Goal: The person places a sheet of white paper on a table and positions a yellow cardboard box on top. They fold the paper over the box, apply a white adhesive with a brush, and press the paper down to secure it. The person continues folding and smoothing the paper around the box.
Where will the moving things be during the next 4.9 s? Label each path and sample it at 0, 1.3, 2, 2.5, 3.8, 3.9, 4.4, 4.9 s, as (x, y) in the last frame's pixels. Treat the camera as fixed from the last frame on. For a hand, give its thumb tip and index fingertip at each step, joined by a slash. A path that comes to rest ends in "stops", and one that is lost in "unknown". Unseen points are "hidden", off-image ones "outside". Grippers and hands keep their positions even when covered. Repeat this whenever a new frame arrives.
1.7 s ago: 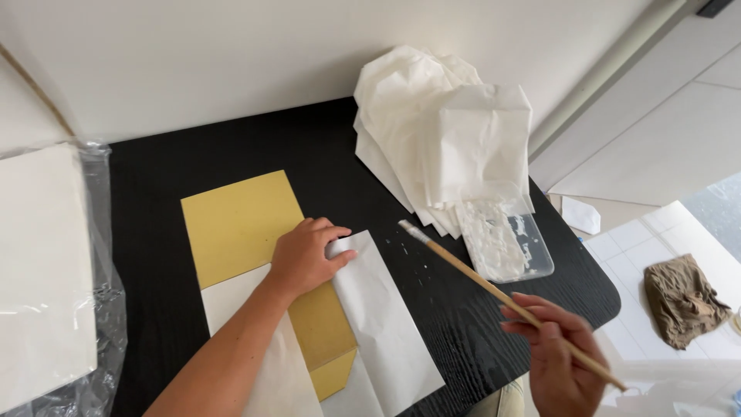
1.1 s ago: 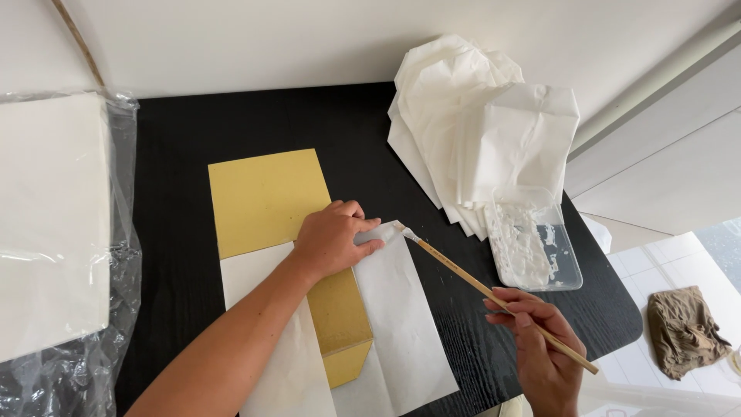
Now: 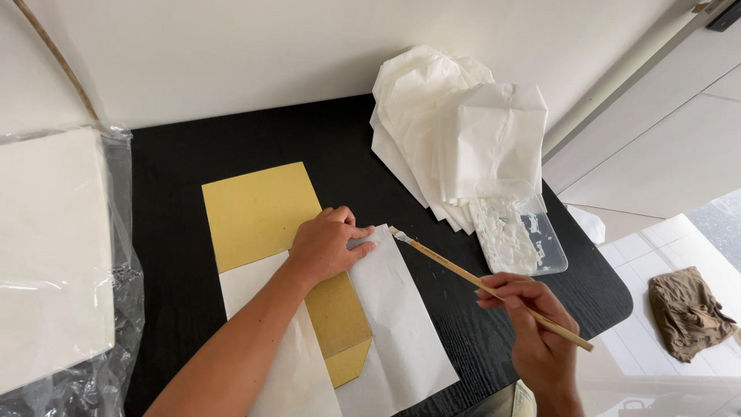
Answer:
wooden glue brush: (491, 290) (509, 323) (539, 323) (650, 319) (550, 378) (538, 377) (567, 377) (645, 313)
white paper sheet: (338, 339) (337, 339) (333, 340) (329, 335) (334, 336) (333, 335) (332, 333) (326, 327)
left hand: (372, 244)/(371, 230) (372, 245)/(370, 229) (373, 244)/(363, 216) (361, 236)/(355, 239) (377, 262)/(363, 228) stops
right hand: (509, 295)/(492, 292) (522, 321)/(504, 328) (566, 333)/(540, 326) (642, 313)/(642, 312) (547, 379)/(559, 391) (536, 381)/(546, 389) (559, 383)/(571, 392) (624, 309)/(640, 310)

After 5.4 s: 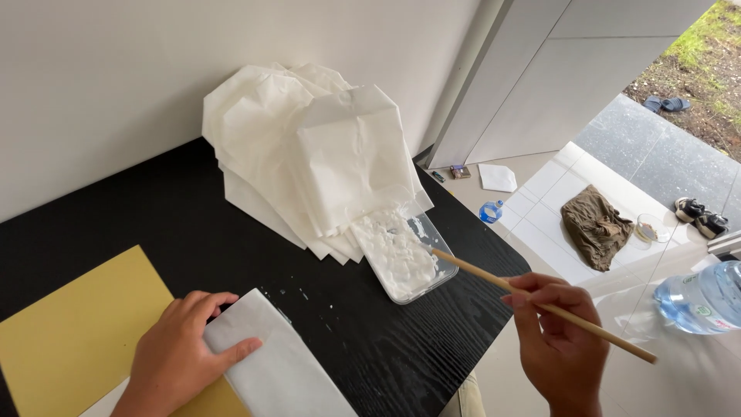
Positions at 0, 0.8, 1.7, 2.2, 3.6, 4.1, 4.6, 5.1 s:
wooden glue brush: (538, 301) (553, 291) outside outside outside outside outside outside
white paper sheet: (237, 400) (238, 397) outside outside stops
right hand: (518, 300)/(530, 300) (551, 290)/(580, 287) outside outside outside outside outside outside

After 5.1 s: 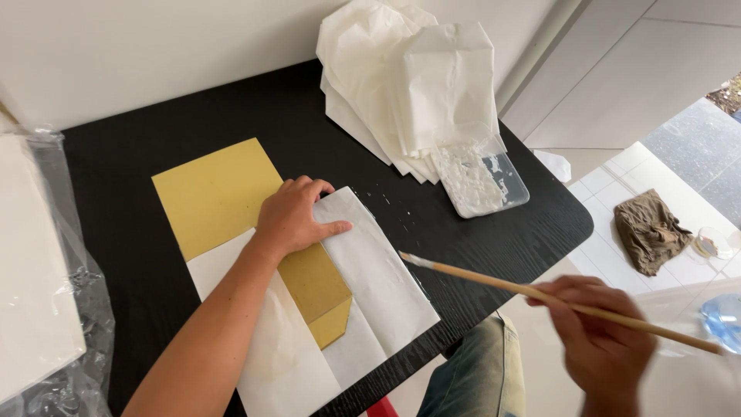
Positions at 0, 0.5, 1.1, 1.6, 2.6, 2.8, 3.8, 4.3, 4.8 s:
wooden glue brush: (560, 302) (511, 278) (510, 286) (458, 257) (434, 223) (467, 235) (522, 229) stops
white paper sheet: (315, 302) (316, 303) (316, 306) (316, 305) (318, 304) (318, 304) (320, 296) (318, 287) (306, 298)
left hand: (349, 226)/(331, 197) (349, 227)/(330, 196) (349, 225)/(330, 196) (348, 225)/(331, 194) (350, 226)/(331, 192) (350, 226)/(328, 190) (319, 203)/(324, 206) (316, 196)/(325, 191) (251, 271)/(232, 275)
right hand: (548, 303)/(557, 300) (505, 280)/(515, 278) (496, 285)/(506, 278) (453, 255)/(454, 253) (427, 222)/(428, 222) (460, 229)/(460, 230) (445, 351)/(452, 334) (387, 328)/(415, 356) (394, 330)/(391, 277)

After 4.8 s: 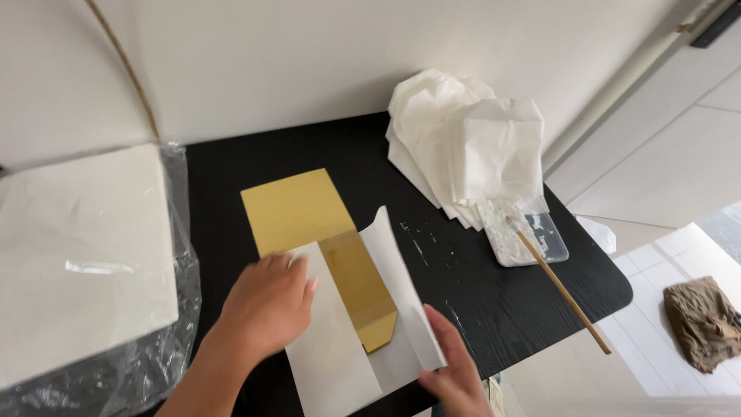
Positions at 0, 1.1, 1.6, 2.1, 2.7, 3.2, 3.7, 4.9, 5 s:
left hand: (316, 280)/(299, 281) (340, 345)/(307, 271) (341, 348)/(310, 269) (341, 348)/(308, 269) (341, 348)/(310, 267) (339, 343)/(312, 267) (341, 350)/(318, 269) (337, 335)/(319, 276) (345, 347)/(320, 275)
right hand: (429, 357)/(429, 309) (424, 220)/(375, 223) (368, 234)/(346, 231) (417, 368)/(389, 302) (440, 304)/(441, 318) (487, 267)/(421, 259) (368, 234)/(351, 223) (394, 363)/(372, 324) (401, 381)/(379, 348)

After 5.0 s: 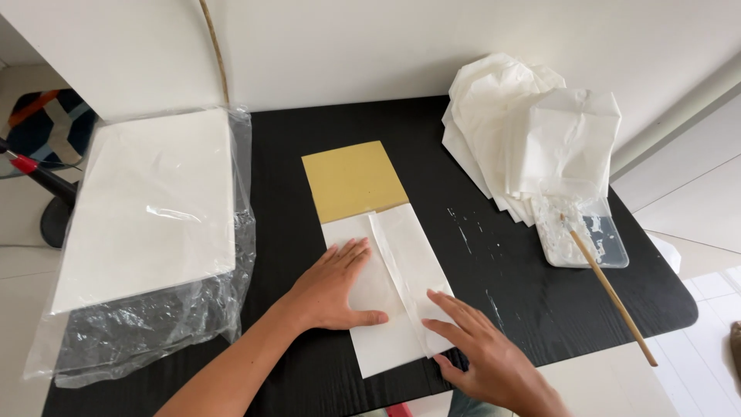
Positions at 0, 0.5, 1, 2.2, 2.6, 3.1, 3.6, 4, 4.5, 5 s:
left hand: (387, 318)/(368, 248) (403, 331)/(368, 247) (404, 323)/(369, 248) (389, 276)/(376, 247) (378, 215)/(368, 216) (376, 217)/(358, 204) (366, 212)/(363, 217) (374, 204)/(367, 205) (389, 309)/(363, 249) (390, 306)/(363, 248)
right hand: (438, 358)/(420, 323) (448, 338)/(443, 331) (433, 347)/(429, 345) (423, 284)/(413, 255) (416, 262)/(415, 232) (411, 258)/(417, 229) (407, 261)/(413, 230) (400, 267)/(411, 232) (387, 251)/(381, 220) (394, 273)/(389, 238)

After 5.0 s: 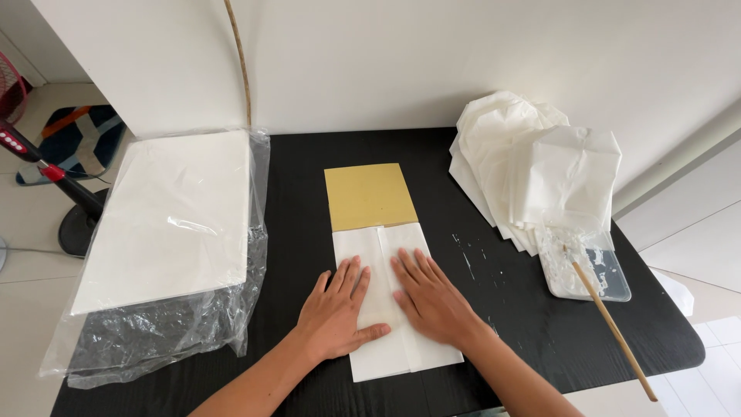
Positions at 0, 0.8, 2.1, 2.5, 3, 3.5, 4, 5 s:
white paper sheet: (394, 298) (395, 307) (393, 326) (395, 323) (399, 324) (397, 319) stops
flat yellow cardboard box: (376, 232) (389, 239) (380, 254) stops
left hand: (391, 326)/(368, 267) outside/(364, 349) (395, 403)/(368, 349) (396, 404)/(369, 354) (401, 395)/(375, 348) (403, 397)/(379, 350) (397, 396)/(403, 364) (410, 377)/(411, 356)
right hand: (396, 293)/(393, 259) outside/(431, 373) (407, 409)/(410, 358) (414, 399)/(415, 396) (423, 410)/(425, 400) (424, 400)/(426, 399) (427, 398)/(426, 379) (433, 373)/(430, 343)

